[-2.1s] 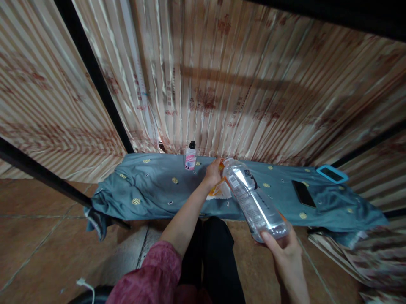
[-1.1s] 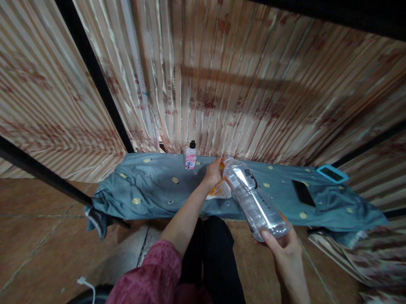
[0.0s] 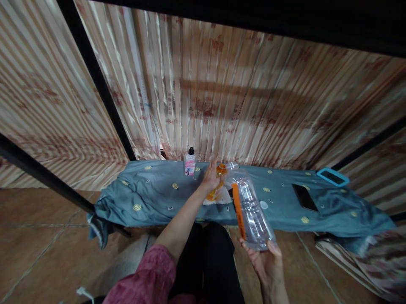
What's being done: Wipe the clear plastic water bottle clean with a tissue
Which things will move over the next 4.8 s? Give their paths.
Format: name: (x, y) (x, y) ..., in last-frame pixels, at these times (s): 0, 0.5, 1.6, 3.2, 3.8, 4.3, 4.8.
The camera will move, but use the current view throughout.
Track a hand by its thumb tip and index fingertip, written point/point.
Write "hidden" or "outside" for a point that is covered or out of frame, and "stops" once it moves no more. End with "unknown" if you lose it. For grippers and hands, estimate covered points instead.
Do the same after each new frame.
large clear plastic water bottle: (249, 209) (221, 211) (179, 187) (181, 184) stops
orange pump head with tube: hidden (251, 197) (250, 196) hidden (306, 168) (242, 153) (226, 164)
left hand: (230, 173)/(222, 159) (206, 200)/(209, 193) (187, 191)/(175, 183) (198, 208)/(191, 198) (227, 182)/(217, 166) stops
right hand: (266, 235)/(255, 229) (234, 240)/(224, 230) (252, 204)/(256, 202) unknown

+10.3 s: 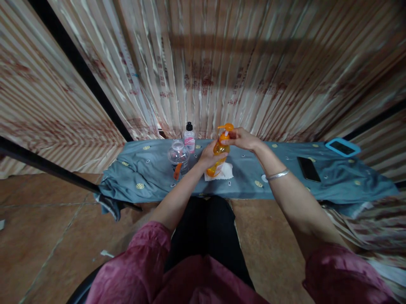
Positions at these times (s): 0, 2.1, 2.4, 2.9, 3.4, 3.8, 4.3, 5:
right hand: (216, 139)/(216, 138) (216, 144)/(221, 143) (215, 147)/(222, 141) (214, 145)/(222, 140) (215, 144)/(221, 141) (216, 145)/(221, 144) (217, 145)/(220, 141) (217, 145)/(222, 140)

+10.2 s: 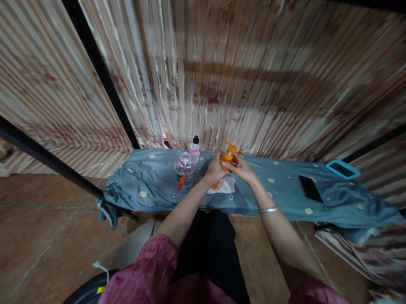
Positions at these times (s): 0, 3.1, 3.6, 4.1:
white tissue: (224, 187) (233, 168) (224, 170) (225, 166)
right hand: (223, 159)/(224, 154) (223, 149)/(223, 147) (222, 162)/(225, 156) (220, 159)/(223, 155)

